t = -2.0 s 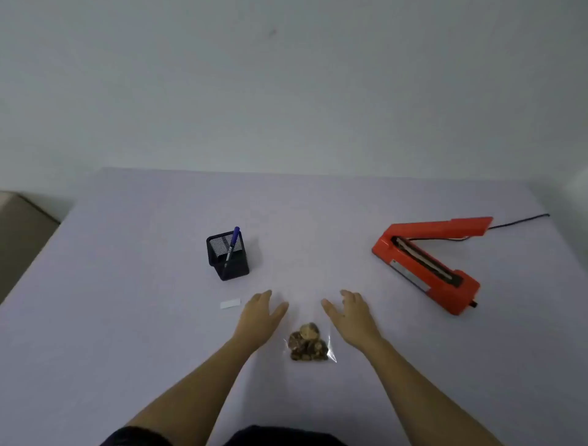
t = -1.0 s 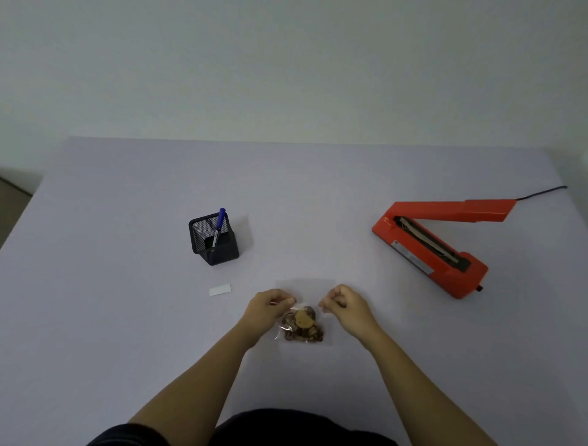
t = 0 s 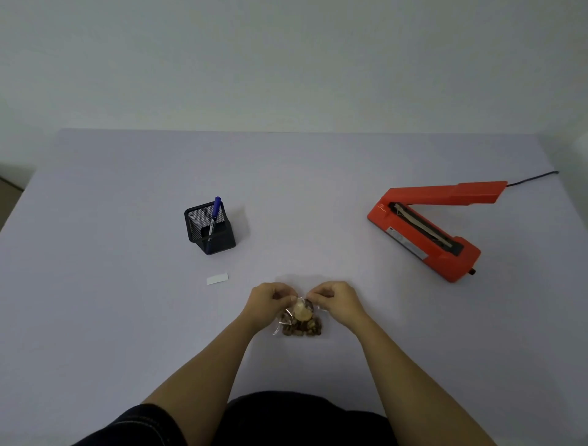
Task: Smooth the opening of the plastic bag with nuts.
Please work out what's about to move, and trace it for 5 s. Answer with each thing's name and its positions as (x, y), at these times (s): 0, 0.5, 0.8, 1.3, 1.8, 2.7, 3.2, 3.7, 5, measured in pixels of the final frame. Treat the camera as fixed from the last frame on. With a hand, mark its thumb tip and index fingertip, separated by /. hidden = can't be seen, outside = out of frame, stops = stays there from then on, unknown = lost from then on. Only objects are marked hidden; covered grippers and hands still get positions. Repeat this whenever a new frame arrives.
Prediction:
left hand: (292, 299)/(295, 298) (290, 307)/(293, 302) (288, 302)/(291, 300) (290, 297)/(289, 298) (287, 302)/(274, 280) (290, 296)/(295, 300) (282, 298)/(288, 299) (292, 295)/(298, 279) (287, 297)/(290, 273)
right hand: (307, 297)/(307, 296) (307, 304)/(307, 301) (311, 300)/(313, 296) (314, 295)/(318, 291) (315, 295)/(326, 276) (315, 294)/(309, 296) (322, 300)/(316, 310) (314, 294)/(311, 284) (314, 292)/(309, 277)

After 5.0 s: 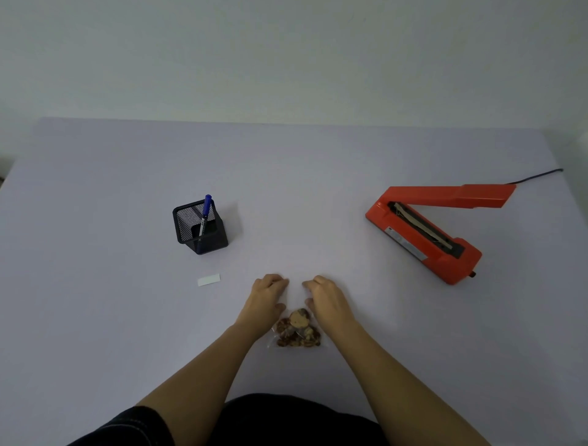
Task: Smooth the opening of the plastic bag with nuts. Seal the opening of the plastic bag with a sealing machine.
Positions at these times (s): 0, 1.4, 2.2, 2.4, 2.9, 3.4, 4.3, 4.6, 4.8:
clear plastic bag of nuts: (299, 320) (300, 321) (299, 321) (300, 321) (299, 320) (306, 324) (411, 261) (412, 257) (415, 255)
left hand: (282, 300)/(286, 274) (282, 302)/(290, 298) (282, 301)/(275, 267) (282, 304)/(267, 272) (282, 303)/(275, 283) (293, 297)/(298, 300) (397, 242)/(398, 249) (402, 234)/(402, 241) (400, 231)/(400, 239)
right hand: (310, 294)/(305, 278) (315, 299)/(306, 298) (310, 297)/(319, 271) (310, 299)/(324, 270) (308, 301)/(318, 286) (324, 308)/(330, 297) (442, 265)/(445, 261) (444, 263)/(451, 260) (449, 261)/(457, 258)

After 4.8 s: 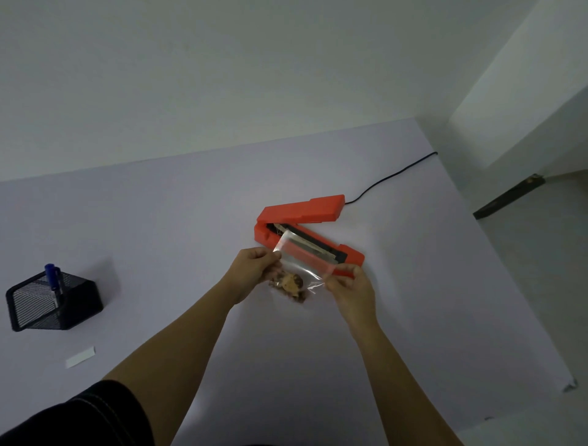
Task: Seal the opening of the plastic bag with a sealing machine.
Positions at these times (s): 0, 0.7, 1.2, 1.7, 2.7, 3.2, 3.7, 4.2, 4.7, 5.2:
red heat sealer's hinged arm: (303, 211) (303, 211) (300, 212) (306, 224) (307, 236) stops
left hand: (278, 253)/(281, 261) (274, 245)/(272, 259) (276, 241)/(269, 256) (274, 242)/(270, 256) (275, 242)/(273, 255) stops
right hand: (325, 275)/(333, 270) (345, 246)/(352, 242) (320, 208)/(316, 182) (343, 236)/(343, 216) (347, 261)/(346, 244) stops

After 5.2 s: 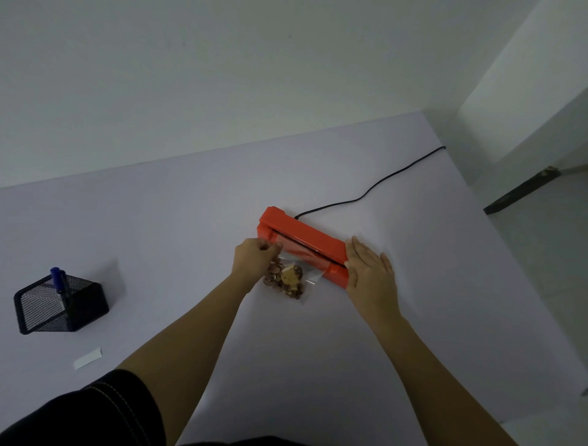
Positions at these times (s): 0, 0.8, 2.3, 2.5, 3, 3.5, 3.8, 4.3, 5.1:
red heat sealer's hinged arm: (311, 237) (310, 237) (284, 189) (251, 172) stops
right hand: (353, 263)/(350, 244) (353, 262)/(350, 244) (280, 177)/(301, 145) (259, 166)/(277, 124) (321, 261)/(355, 238) (322, 269)/(319, 278) (322, 259)/(312, 272) (322, 257)/(312, 272) (319, 254)/(315, 260)

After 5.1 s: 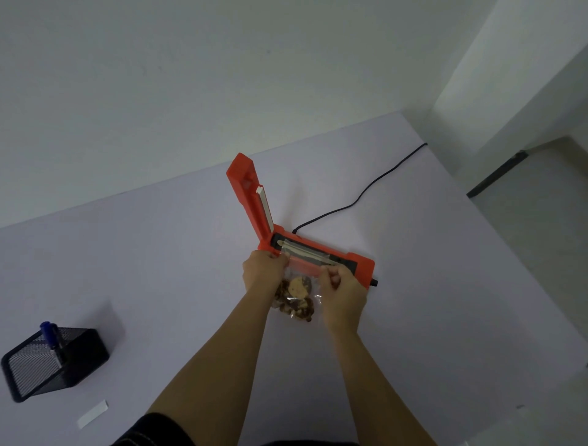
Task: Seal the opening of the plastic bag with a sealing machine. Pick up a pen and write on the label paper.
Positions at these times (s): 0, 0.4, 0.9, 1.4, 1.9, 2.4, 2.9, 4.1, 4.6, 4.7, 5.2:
clear plastic bag of nuts: (299, 289) (299, 289) (296, 288) (294, 289) (292, 289) (292, 292) (292, 289) (281, 301) (240, 379) (237, 384) (232, 390)
left hand: (284, 253)/(282, 262) (285, 254)/(283, 264) (284, 251)/(283, 265) (280, 255)/(283, 265) (278, 250)/(281, 260) (279, 253)/(282, 264) (277, 250)/(281, 266) (261, 260)/(267, 283) (207, 346)/(219, 371) (204, 355)/(217, 373) (199, 365)/(200, 361)
right hand: (326, 268)/(323, 275) (323, 264)/(323, 267) (315, 260)/(314, 264) (312, 263)/(313, 267) (311, 267)/(310, 268) (310, 272)/(309, 274) (309, 269)/(308, 272) (305, 273)/(306, 263) (260, 335)/(265, 341) (261, 340)/(262, 341) (262, 343)/(266, 331)

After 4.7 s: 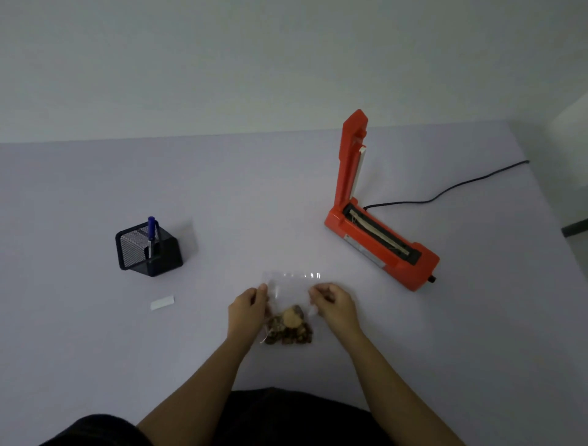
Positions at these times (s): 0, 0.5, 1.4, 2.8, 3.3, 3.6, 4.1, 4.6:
clear plastic bag of nuts: (290, 315) (287, 316) hidden (280, 321) stops
blue marker pen: (151, 235) (151, 235) (153, 237) (186, 217) (194, 206) (205, 298) (203, 317) (195, 301)
small blue pen cap: hidden hidden hidden (146, 268) (130, 343) (87, 320) stops
left hand: (261, 287)/(267, 306) (255, 293)/(254, 292) (116, 249)/(128, 246) (139, 270)/(154, 285) (115, 340)/(130, 350) (91, 323)/(95, 322) (88, 321)/(67, 308) (156, 316)/(152, 302)
right hand: (311, 291)/(312, 293) (311, 295)/(316, 287) (145, 223)/(152, 210) (173, 196)/(162, 237) (175, 188)/(165, 230) (156, 285)/(171, 302) (150, 299)/(168, 312) (149, 285)/(169, 301)

